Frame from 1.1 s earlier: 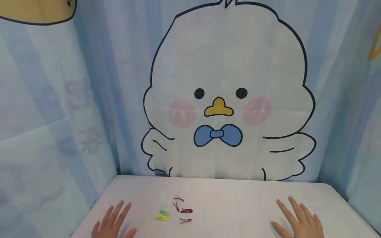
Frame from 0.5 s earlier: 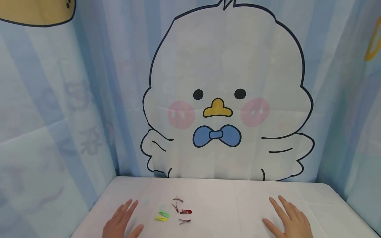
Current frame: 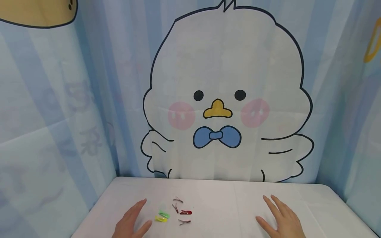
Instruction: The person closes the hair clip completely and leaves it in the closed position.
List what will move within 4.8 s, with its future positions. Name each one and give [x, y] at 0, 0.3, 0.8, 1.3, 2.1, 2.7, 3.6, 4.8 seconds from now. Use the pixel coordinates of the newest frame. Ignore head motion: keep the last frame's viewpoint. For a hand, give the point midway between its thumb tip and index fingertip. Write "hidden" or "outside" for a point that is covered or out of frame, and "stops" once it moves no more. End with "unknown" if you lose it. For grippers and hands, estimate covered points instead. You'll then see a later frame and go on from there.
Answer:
yellow hair clip: [161, 219] [161, 219] [161, 219] [161, 219] [160, 220] [165, 215] [186, 212] [205, 210]
left hand: [152, 208] [155, 209] [157, 213] [159, 215] [159, 217] [163, 214] [183, 208] [201, 204]
right hand: [260, 206] [258, 204] [251, 200] [244, 196] [236, 195] [231, 195] [226, 196] [213, 202]

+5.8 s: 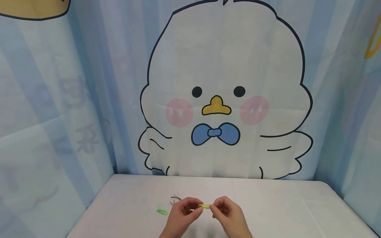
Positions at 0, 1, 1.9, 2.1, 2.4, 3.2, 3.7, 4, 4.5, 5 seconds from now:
yellow hair clip: [205, 206] [205, 208] [208, 211] [209, 211] [210, 212] [227, 206] [234, 205] [237, 205] [239, 207] [240, 208]
left hand: [203, 203] [202, 205] [203, 206] [203, 206] [199, 205] [167, 200] [161, 201] [161, 203] [163, 207] [162, 210]
right hand: [212, 204] [210, 206] [209, 210] [209, 210] [212, 210] [229, 206] [237, 204] [239, 205] stops

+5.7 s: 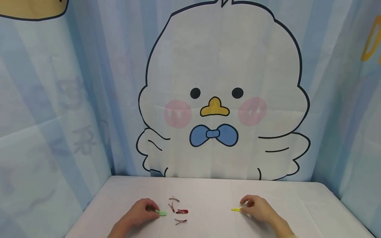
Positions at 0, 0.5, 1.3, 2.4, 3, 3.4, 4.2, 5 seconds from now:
green hair clip: [161, 213] [161, 206] [173, 207] [192, 210] [198, 214] stops
left hand: [160, 211] [160, 205] [174, 205] [190, 208] [197, 210] stops
right hand: [241, 205] [240, 200] [232, 201] [214, 204] [206, 210] [203, 212] [207, 211] [206, 213]

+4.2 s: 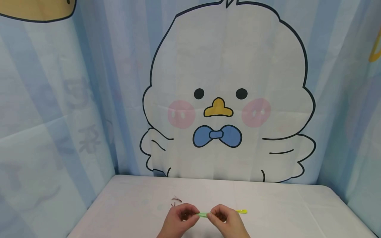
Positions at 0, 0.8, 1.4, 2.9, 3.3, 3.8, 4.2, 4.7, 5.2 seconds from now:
green hair clip: [202, 215] [203, 216] [205, 214] [222, 211] [233, 214] [239, 216] [242, 219] stops
left hand: [200, 211] [200, 212] [200, 211] [182, 209] [180, 212] [182, 215] [182, 217] stops
right hand: [210, 212] [209, 214] [207, 213] [225, 211] [236, 213] [244, 215] [245, 218] [245, 216] [244, 212]

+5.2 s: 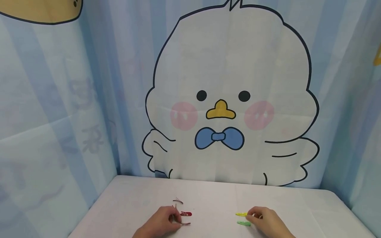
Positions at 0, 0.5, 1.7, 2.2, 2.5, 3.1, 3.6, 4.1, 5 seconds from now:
red hair clip: [185, 224] [184, 219] [188, 208] [197, 211] [201, 214] [207, 218] stops
left hand: [182, 221] [181, 218] [186, 206] [193, 209] [196, 211] [203, 214] stops
right hand: [246, 215] [246, 211] [236, 205] [228, 206] [220, 207] [212, 215] [212, 217] [211, 218] [208, 220]

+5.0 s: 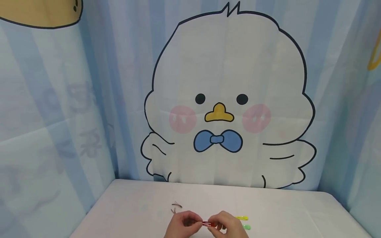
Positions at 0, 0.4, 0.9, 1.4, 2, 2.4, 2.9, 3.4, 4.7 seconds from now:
red hair clip: [207, 223] [211, 219] [222, 217] [235, 222] [242, 227] [246, 229] [246, 233] [246, 234] hidden
red hair clip: [174, 211] [174, 211] [174, 211] [174, 211] [174, 211] [175, 212] [176, 211] [174, 205] [193, 213]
left hand: [203, 220] [192, 213] [179, 207] [172, 204] [172, 206] [176, 208] [174, 209] [172, 206] [189, 211]
right hand: [208, 223] [214, 219] [224, 217] [237, 221] [243, 223] [248, 227] [248, 231] [249, 230] [222, 213]

